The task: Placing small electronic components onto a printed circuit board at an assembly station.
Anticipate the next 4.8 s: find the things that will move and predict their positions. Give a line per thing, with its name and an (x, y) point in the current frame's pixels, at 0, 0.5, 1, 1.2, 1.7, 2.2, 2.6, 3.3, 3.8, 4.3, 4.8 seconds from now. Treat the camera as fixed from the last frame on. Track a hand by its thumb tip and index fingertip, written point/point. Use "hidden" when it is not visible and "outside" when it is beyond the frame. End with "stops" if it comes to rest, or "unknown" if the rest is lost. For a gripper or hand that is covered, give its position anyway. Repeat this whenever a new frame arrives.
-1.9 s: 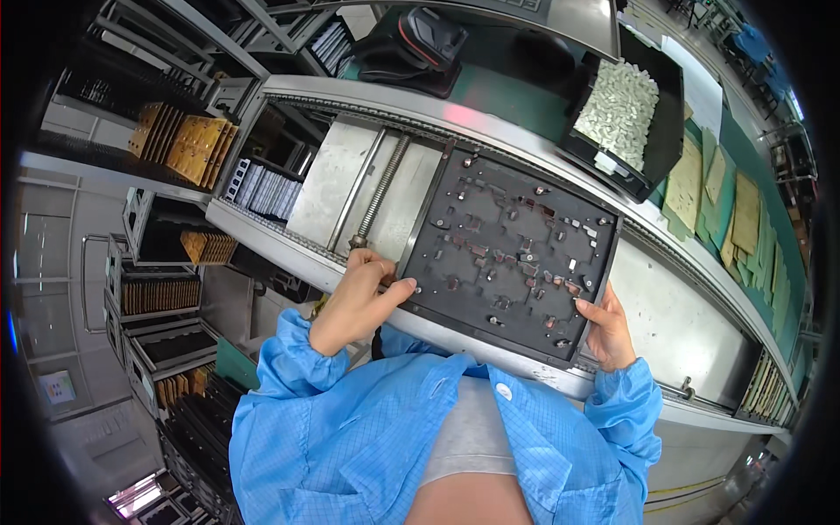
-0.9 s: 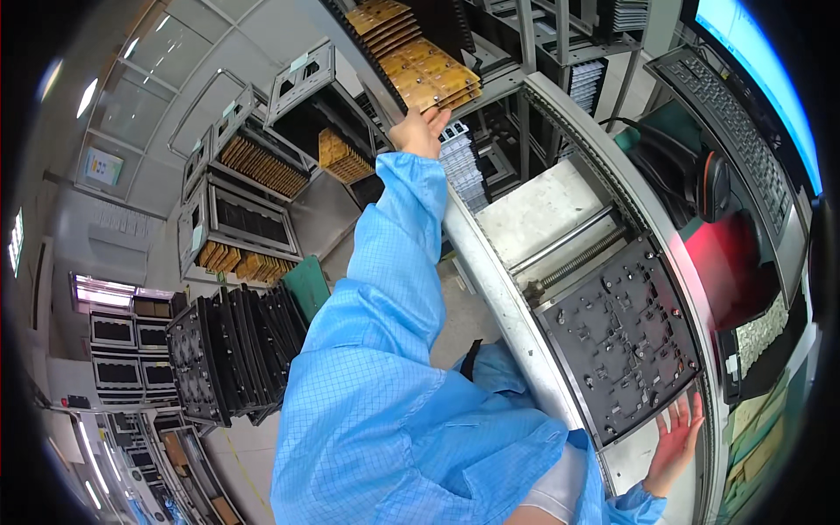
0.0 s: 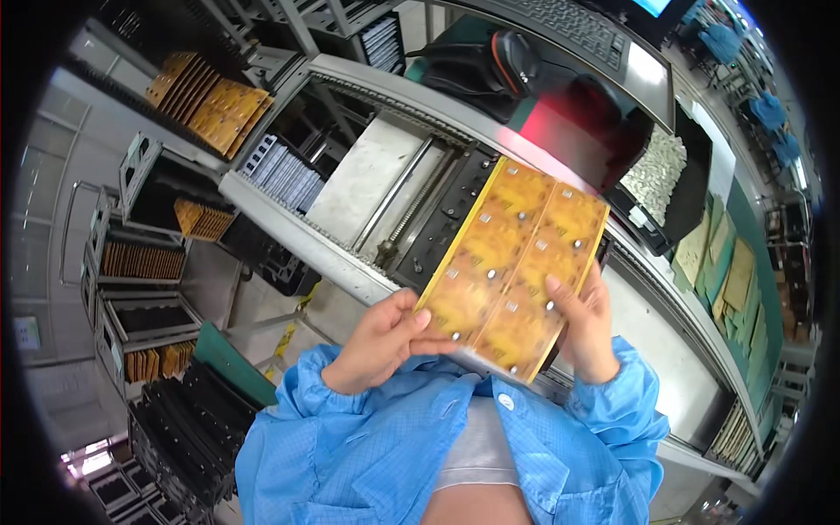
yellow circuit board strip: (545, 282) (574, 180) (599, 207) (600, 200) (597, 191) (589, 177) (585, 125) (532, 232) (546, 241) (558, 253) (558, 253)
yellow circuit board strip: (483, 252) (522, 161) (519, 198) (513, 188) (500, 183) (483, 165) (445, 148) (264, 250) (301, 234) (499, 250) (521, 293)
left hand: (426, 309)/(436, 308) (417, 235)/(431, 216) (540, 233)/(510, 181) (534, 224)/(501, 174) (528, 210)/(485, 161) (520, 200)/(471, 147) (486, 176)/(432, 134) (254, 241)/(237, 221) (289, 221)/(272, 201) (421, 230)/(441, 199) (397, 226)/(394, 197)
right hand: (550, 279)/(559, 240) (578, 169)/(582, 144) (559, 239)/(592, 183) (555, 225)/(590, 183) (549, 217)/(587, 164) (545, 203)/(582, 153) (561, 175)/(591, 162) (543, 246)/(543, 202) (556, 288)/(550, 259) (553, 286)/(546, 241) (561, 312)/(554, 273)

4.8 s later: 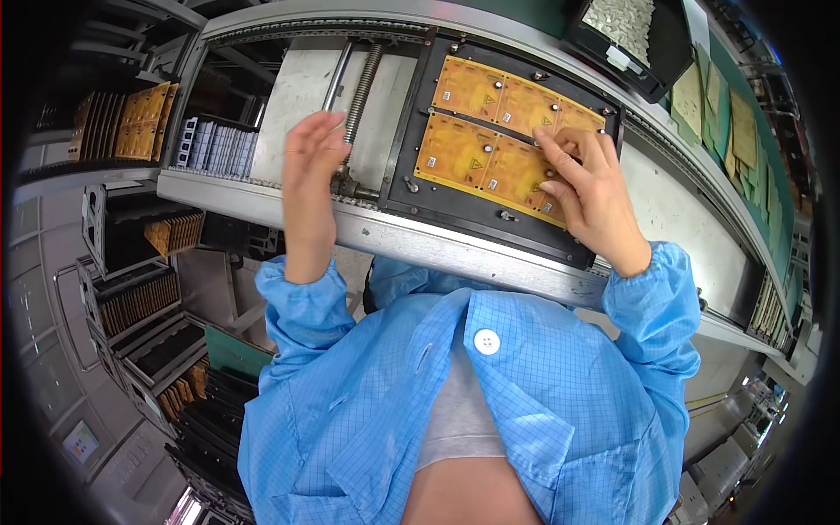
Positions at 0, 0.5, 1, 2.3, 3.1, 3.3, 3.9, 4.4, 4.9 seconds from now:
yellow circuit board strip: (505, 171) (504, 176) (520, 180) stops
left hand: (330, 139)/(321, 112) (439, 224)/(445, 152) (451, 120)/(433, 97) (459, 134)/(449, 85) (470, 55)/(473, 49) (460, 60)/(469, 53) (412, 160)/(434, 117) (408, 191)/(422, 175) (423, 191)/(442, 182)
right hand: (560, 182)/(537, 137) (546, 248)/(544, 200) (592, 175)/(611, 169) (529, 130)/(557, 163) (545, 81)/(556, 92) (562, 92)/(579, 106) (615, 122)/(626, 125) (609, 227)/(611, 208) (605, 248)/(601, 237)

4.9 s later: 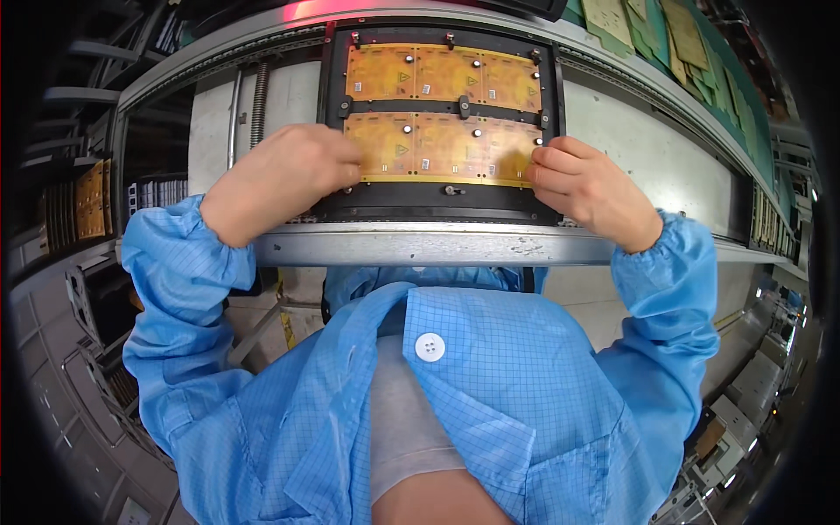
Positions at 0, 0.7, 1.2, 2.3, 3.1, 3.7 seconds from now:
bunch of small white connectors: hidden outside outside (437, 81) stops
small white connector: hidden hidden hidden (369, 105) (294, 138) (430, 48)
small white connector: hidden hidden hidden (537, 104) (426, 42) hidden
left hand: (335, 191)/(352, 176) (404, 155)/(393, 181) (240, 162)/(253, 190) (372, 112)/(373, 102) (292, 148)/(292, 126) (422, 50)/(421, 45)
right hand: (559, 193)/(549, 182) outside (459, 3)/(448, 4) (556, 94)/(544, 85) (432, 43)/(432, 34) (605, 79)/(594, 67)

